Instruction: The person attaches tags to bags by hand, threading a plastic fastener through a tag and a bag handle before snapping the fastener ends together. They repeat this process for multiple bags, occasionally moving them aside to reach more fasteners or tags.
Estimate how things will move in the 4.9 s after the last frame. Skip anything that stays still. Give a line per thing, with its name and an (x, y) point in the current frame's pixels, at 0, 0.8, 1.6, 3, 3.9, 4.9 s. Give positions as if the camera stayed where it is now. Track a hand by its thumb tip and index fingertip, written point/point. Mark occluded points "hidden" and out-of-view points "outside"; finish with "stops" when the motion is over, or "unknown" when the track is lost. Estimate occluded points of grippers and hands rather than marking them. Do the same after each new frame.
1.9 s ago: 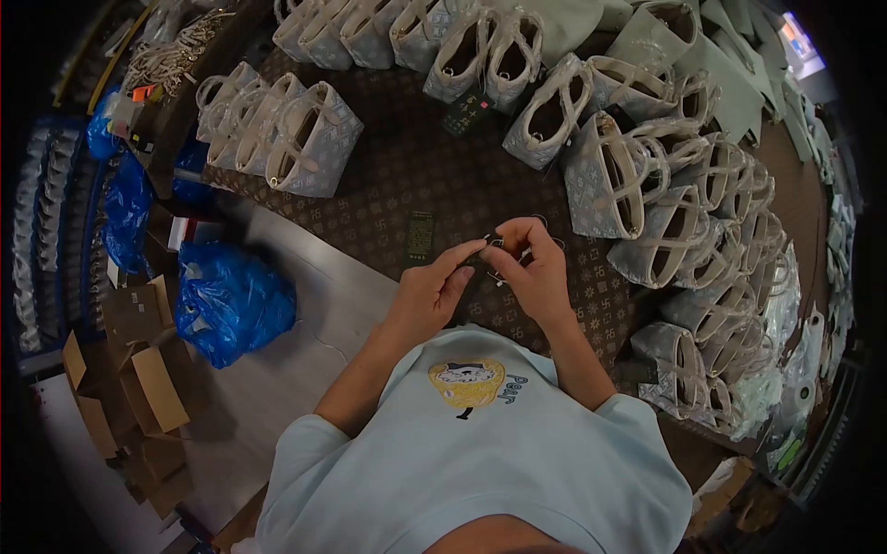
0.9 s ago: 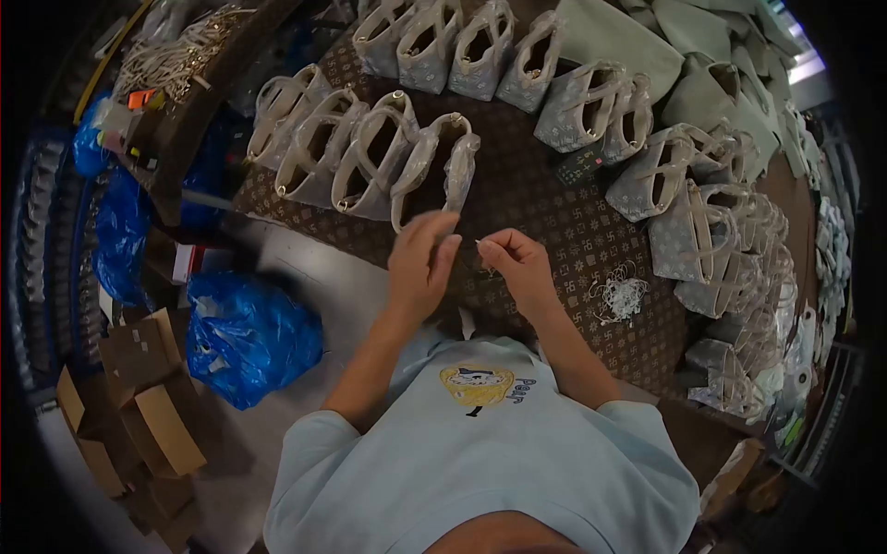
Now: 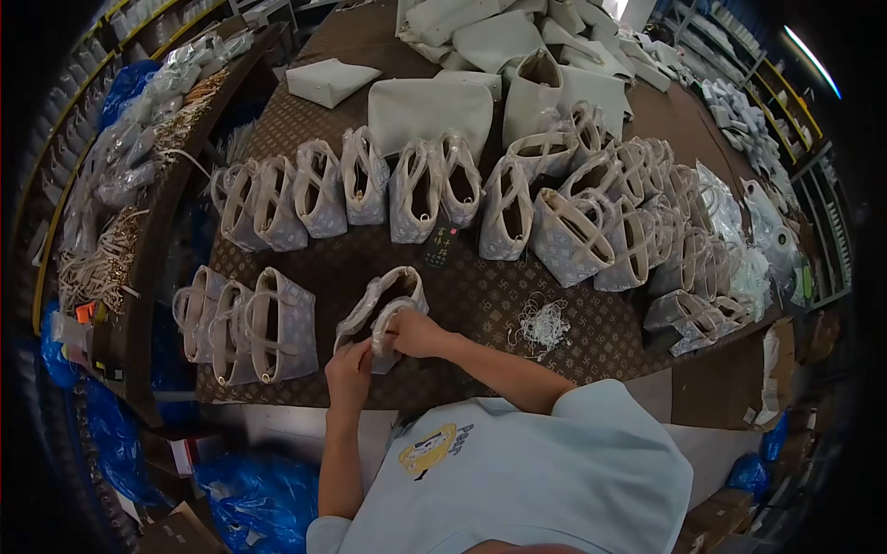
grey patterned handbag: (381, 319) (368, 331) (368, 331) (368, 331) (386, 317) (633, 322)
dark green tag: hidden (464, 361) (414, 364) hidden hidden (582, 324)
left hand: (371, 350)/(371, 339) (378, 379)/(393, 379) (388, 385)/(381, 378) (374, 372)/(378, 362) (369, 369)/(370, 354) (377, 372)/(376, 358)
right hand: (384, 343)/(385, 346) (392, 363)/(388, 358) (402, 361)/(402, 358) (386, 363)/(385, 359) (430, 308)/(423, 299) (663, 321)/(685, 311)

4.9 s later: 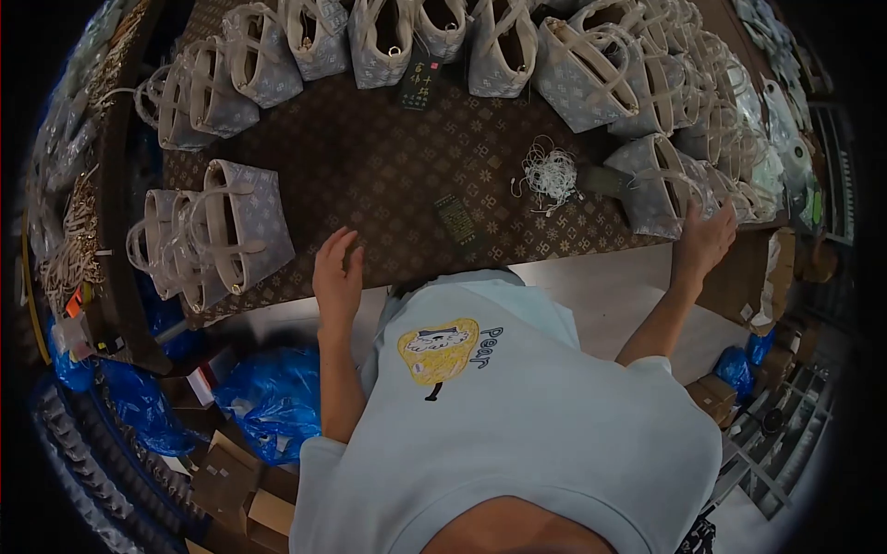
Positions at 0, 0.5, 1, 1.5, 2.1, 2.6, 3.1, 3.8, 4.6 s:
dark green tag: (455, 219) (455, 219) (455, 219) (455, 219) (450, 249) (435, 254) (460, 232) (417, 199) (407, 229)
pile of white plastic fasteners: (550, 175) (553, 168) (459, 161) (454, 167) stops
white plastic string fastener: hidden hidden hidden hidden hidden (496, 183) (450, 233) (412, 212) (420, 200)
left hand: (358, 251)/(354, 233) (376, 253)/(372, 237) (380, 248)/(376, 232) (393, 256)/(389, 239) (435, 250)/(438, 219) (420, 245)/(427, 227) (451, 210)/(468, 218) (423, 221)/(418, 209) (402, 237)/(390, 205)
right hand: (698, 197)/(722, 193) (514, 188)/(530, 175) (449, 173)/(455, 142) (459, 244)/(463, 195) (458, 241)/(441, 226) (503, 183)/(509, 178) (460, 246)/(466, 240) (416, 222)/(410, 213) (426, 206)/(429, 202)

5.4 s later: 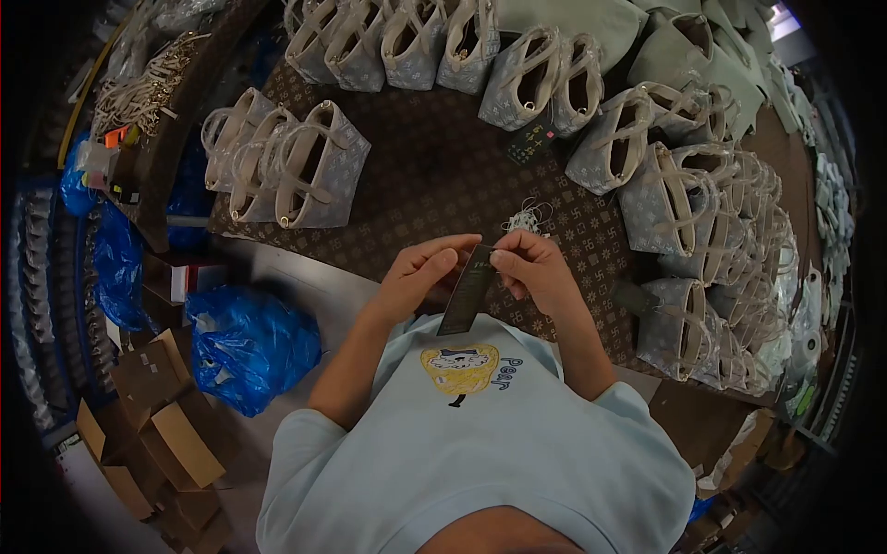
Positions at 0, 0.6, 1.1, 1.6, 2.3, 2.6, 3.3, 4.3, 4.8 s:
grey patterned handbag: (468, 48) (468, 48) (472, 33) (434, 182) (440, 183) (428, 194) stops
dark green tag: (468, 289) hidden hidden (492, 256) (464, 248) (444, 254) (425, 236) hidden hidden
white plastic string fastener: (491, 251) (489, 227) hidden hidden hidden (431, 223) (419, 221) (417, 237) (416, 235)
left hand: (463, 271)/(477, 248) (482, 231)/(486, 224) (464, 70)/(461, 53) (386, 218)/(392, 209) (399, 203)/(401, 195) (369, 211)/(369, 207) (422, 226)/(435, 225) (407, 244)/(417, 239) (407, 242)/(416, 238)
right hand: (494, 253)/(498, 255) (488, 238)/(481, 240) (527, 226)/(522, 235) (462, 184)/(465, 187) (434, 198)/(425, 198) (435, 223)/(432, 213) (423, 221)/(424, 220) (423, 234)/(424, 231) (425, 235)/(424, 232)

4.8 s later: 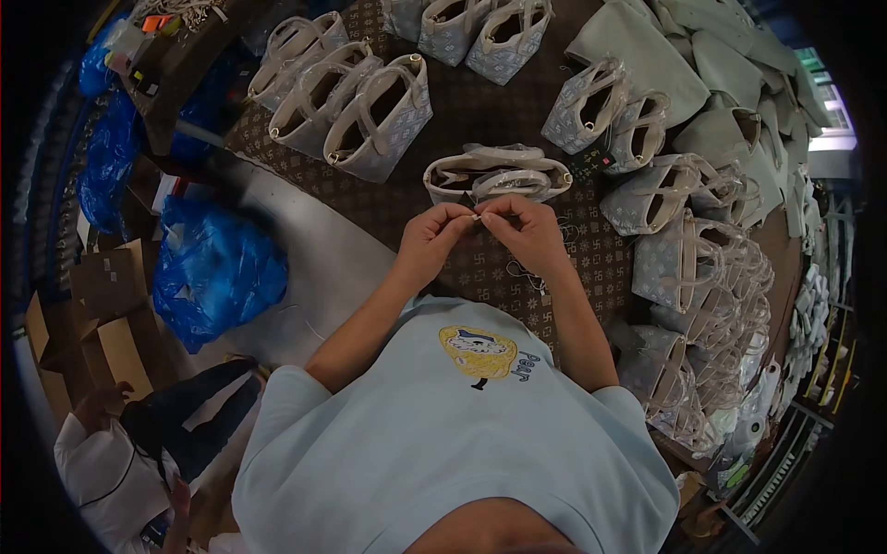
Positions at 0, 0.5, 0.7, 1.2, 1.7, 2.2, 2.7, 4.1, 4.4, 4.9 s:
grey patterned handbag: (496, 177) (496, 177) (505, 182) (590, 287) (638, 324) (650, 375) stops
grey patterned handbag: (378, 119) (378, 119) (378, 119) (378, 119) (378, 119) (436, 135) (468, 137) stops
dark green tag: hidden hidden (488, 216) (549, 280) (613, 299) (608, 297) (608, 297) (608, 297) (608, 297) hidden
white plastic string fastener: (477, 216) (472, 205) (506, 226) (580, 276) hidden hidden hidden hidden hidden hidden
left hand: (466, 220)/(475, 219) (461, 216)/(471, 216) (450, 206)/(444, 192) (483, 199)/(496, 169) (431, 193)/(437, 168) (404, 180)/(404, 162) (527, 252)/(530, 249) (493, 303)/(498, 300) (549, 386)/(549, 380) (587, 476)/(586, 471)
right hand: (487, 219)/(486, 216) (479, 227)/(482, 213) (496, 234)/(500, 211) (612, 313)/(619, 310) (632, 304)/(643, 300) (575, 234)/(581, 235) (509, 272)/(512, 269) (547, 347)/(572, 338) (553, 425)/(559, 422) (601, 491)/(602, 488)

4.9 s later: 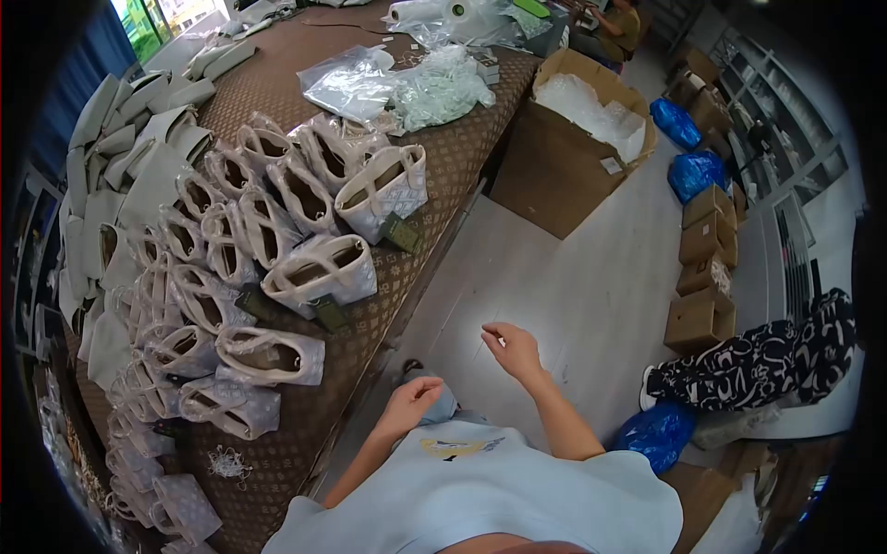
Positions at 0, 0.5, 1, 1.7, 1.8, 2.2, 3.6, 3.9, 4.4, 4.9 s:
dark green tag: hidden hidden hidden hidden hidden (516, 66) (479, 396) (411, 501) outside (262, 525)
small stack of dark green tags: hidden hidden hidden hidden hidden hidden (496, 396) (410, 478) (302, 551) (241, 507)
left hand: (437, 391)/(439, 382) (480, 210)/(482, 209) (490, 101)/(487, 105) (500, 74)/(489, 51) (500, 74)/(489, 53) (499, 73)/(488, 57) (489, 411)/(485, 405) (412, 509)/(410, 498) outside (226, 516)/(227, 511)
right hand: (484, 336)/(485, 328) (499, 99)/(506, 97) (483, 70)/(496, 67) (492, 62)/(494, 61) (494, 62)/(496, 61) (514, 65)/(519, 63) (469, 382)/(463, 382) (389, 501)/(391, 489) (278, 547)/(285, 545) (252, 509)/(266, 515)

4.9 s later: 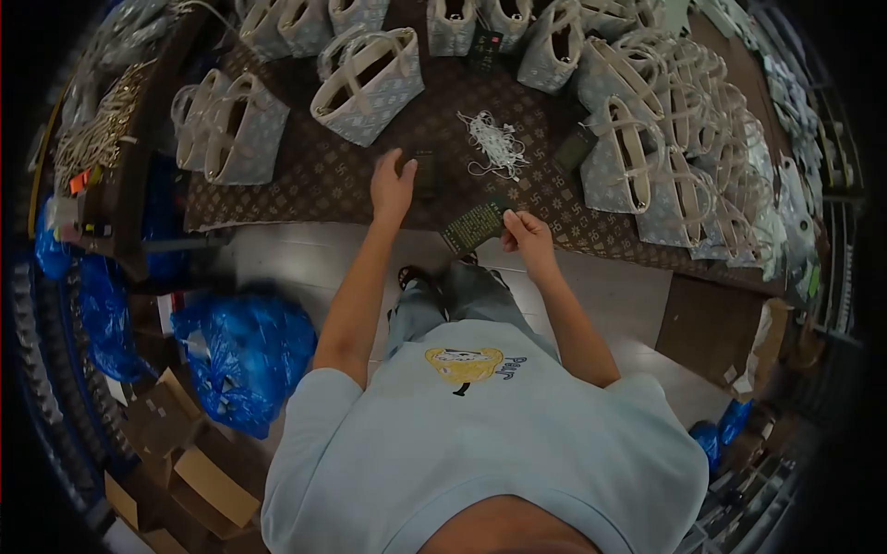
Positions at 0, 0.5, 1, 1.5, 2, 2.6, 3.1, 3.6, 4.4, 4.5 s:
dark green tag: (473, 227) (441, 227) (526, 166) (520, 199) (479, 194) (428, 134) (381, 173) (346, 141) (371, 130) (365, 124)
white plastic string fastener: hidden (512, 177) (514, 170) (517, 160) (490, 142) (441, 120) (395, 133) (354, 121) (363, 98) (346, 86)
left hand: (415, 159)/(410, 155) (431, 208)/(438, 206) (520, 146)/(530, 151) (521, 176)/(520, 185) (483, 177)/(481, 182) (420, 144)/(421, 123) (367, 142)/(382, 131) (346, 121)/(351, 117) (340, 88)/(341, 83) (327, 79)/(325, 77)
right hand: (507, 213)/(507, 233) (513, 177)/(521, 180) (526, 196)/(530, 191) (524, 154)/(513, 157) (501, 126)/(490, 133) (441, 128)/(444, 130) (393, 134)/(404, 140) (364, 135)/(376, 136) (358, 85)/(356, 91) (361, 75)/(362, 79)

